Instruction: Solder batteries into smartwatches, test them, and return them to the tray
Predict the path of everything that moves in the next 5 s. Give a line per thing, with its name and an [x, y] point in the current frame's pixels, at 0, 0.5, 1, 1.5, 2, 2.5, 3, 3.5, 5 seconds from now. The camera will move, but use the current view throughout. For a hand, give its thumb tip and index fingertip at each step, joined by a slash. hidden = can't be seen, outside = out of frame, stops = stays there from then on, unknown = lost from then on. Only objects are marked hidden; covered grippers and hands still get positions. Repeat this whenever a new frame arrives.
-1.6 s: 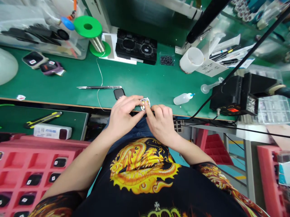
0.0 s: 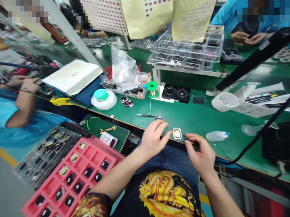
silver smartwatch body: [177, 134] [177, 134] [177, 134] [177, 134] [178, 135] [174, 134] [174, 135] [175, 135] [162, 158]
black smartwatch screen: [158, 119] [157, 121] [174, 157] [180, 146] [189, 142] [178, 134] [176, 134] [175, 132] [162, 156]
left hand: [171, 133]/[169, 125] [161, 125]/[159, 123] [171, 161]/[172, 155] [166, 142]/[175, 136] [176, 138]/[184, 134] [172, 137]/[178, 127] [173, 137]/[178, 130] [173, 138]/[176, 137] [163, 160]/[166, 156]
right hand: [187, 142]/[188, 140] [187, 140]/[191, 145] [177, 159]/[174, 150] [180, 153]/[180, 146] [186, 147]/[188, 140] [177, 138]/[176, 132] [176, 139]/[175, 132] [177, 141]/[174, 132] [166, 163]/[166, 152]

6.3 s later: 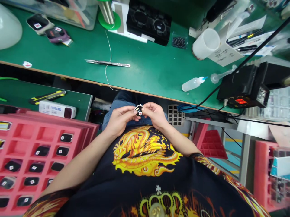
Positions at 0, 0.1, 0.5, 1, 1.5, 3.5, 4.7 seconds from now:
black smartwatch screen: [139, 111] [139, 111] [139, 112] [141, 105] [140, 104] [137, 106] [136, 109]

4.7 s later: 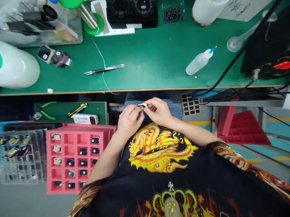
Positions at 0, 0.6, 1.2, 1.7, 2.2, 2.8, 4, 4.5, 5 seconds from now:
left hand: [141, 112]/[143, 111] [139, 114]/[143, 114] [139, 117]/[143, 117] [52, 84]/[56, 83] [44, 93]/[48, 93] unknown

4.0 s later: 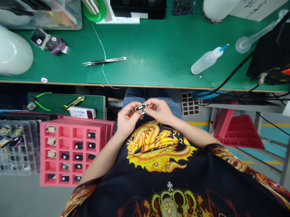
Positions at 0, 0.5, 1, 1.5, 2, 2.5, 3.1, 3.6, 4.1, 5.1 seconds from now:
silver smartwatch body: [141, 108] [141, 109] [142, 108] [142, 114] [140, 113] [137, 107] [137, 105] [143, 105] [143, 104] [141, 103]
black smartwatch screen: [141, 108] [141, 109] [142, 108] [142, 116] [140, 114] [137, 107] [137, 105] [143, 105] [143, 104] [141, 103]
left hand: [143, 110]/[143, 106] [142, 111]/[142, 105] [142, 111]/[140, 103] [145, 118]/[145, 116] [143, 115]/[142, 114] [140, 108]/[139, 107] [140, 106]/[140, 105] [145, 106]/[143, 103] [146, 106]/[144, 100] [144, 106]/[142, 98]
right hand: [143, 110]/[142, 107] [143, 110]/[142, 107] [143, 110]/[142, 105] [144, 115]/[139, 105] [142, 113]/[138, 103] [154, 87]/[155, 89] [150, 97]/[149, 98] [145, 99]/[144, 101] [145, 98]/[145, 100] [147, 97]/[146, 98]

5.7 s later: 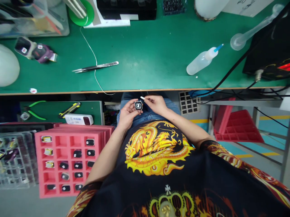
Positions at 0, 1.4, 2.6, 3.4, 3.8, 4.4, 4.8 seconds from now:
silver smartwatch body: [139, 105] [141, 105] [141, 104] [123, 103] [127, 105] [128, 108] [133, 108]
black smartwatch screen: [139, 105] [141, 105] [141, 104] [123, 103] [127, 105] [128, 108] [133, 108]
white charging cable: [142, 98] [146, 99] [145, 99] [127, 95] [136, 97] [137, 97] [139, 101]
left hand: [142, 111]/[138, 100] [144, 110]/[141, 100] [145, 110]/[141, 99] [128, 107]/[122, 97] [131, 110]/[127, 100] [136, 111]/[130, 101] [136, 114]/[132, 102]
right hand: [144, 100]/[143, 101] [146, 102]/[142, 100] [146, 101]/[143, 101] [145, 102]/[141, 99] [140, 104]/[137, 97] [138, 103]/[136, 100] [140, 105]/[135, 101]

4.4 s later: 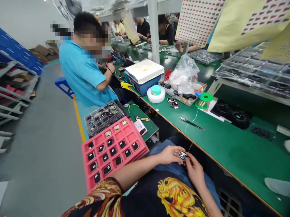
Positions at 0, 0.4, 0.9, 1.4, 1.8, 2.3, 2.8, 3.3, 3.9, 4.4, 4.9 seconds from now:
silver smartwatch body: [182, 156] [183, 158] [183, 162] [182, 157] [182, 157] [184, 157] [181, 156] [183, 155] [180, 160] [191, 156] [186, 164]
black smartwatch screen: [182, 156] [183, 158] [183, 162] [182, 157] [182, 157] [184, 157] [181, 156] hidden hidden hidden hidden
white charging cable: [188, 153] [187, 157] [195, 157] hidden hidden hidden hidden hidden hidden hidden hidden
left hand: [187, 163]/[188, 152] [183, 165]/[184, 153] [184, 170]/[185, 158] [183, 165]/[183, 153] [183, 165]/[183, 152] [184, 166]/[184, 153] [183, 166]/[185, 156] [183, 165]/[187, 153] [181, 158]/[180, 156] [180, 157]/[179, 153] [209, 151]/[213, 151]
right hand: [186, 158]/[184, 153] [186, 161]/[183, 154] [195, 157]/[193, 160] [207, 159]/[207, 164] [206, 162]/[205, 165] [199, 162]/[199, 161] [182, 161]/[182, 158] [181, 156]/[183, 155] [179, 162]/[180, 157] [187, 159]/[190, 155] [187, 164]/[186, 163]

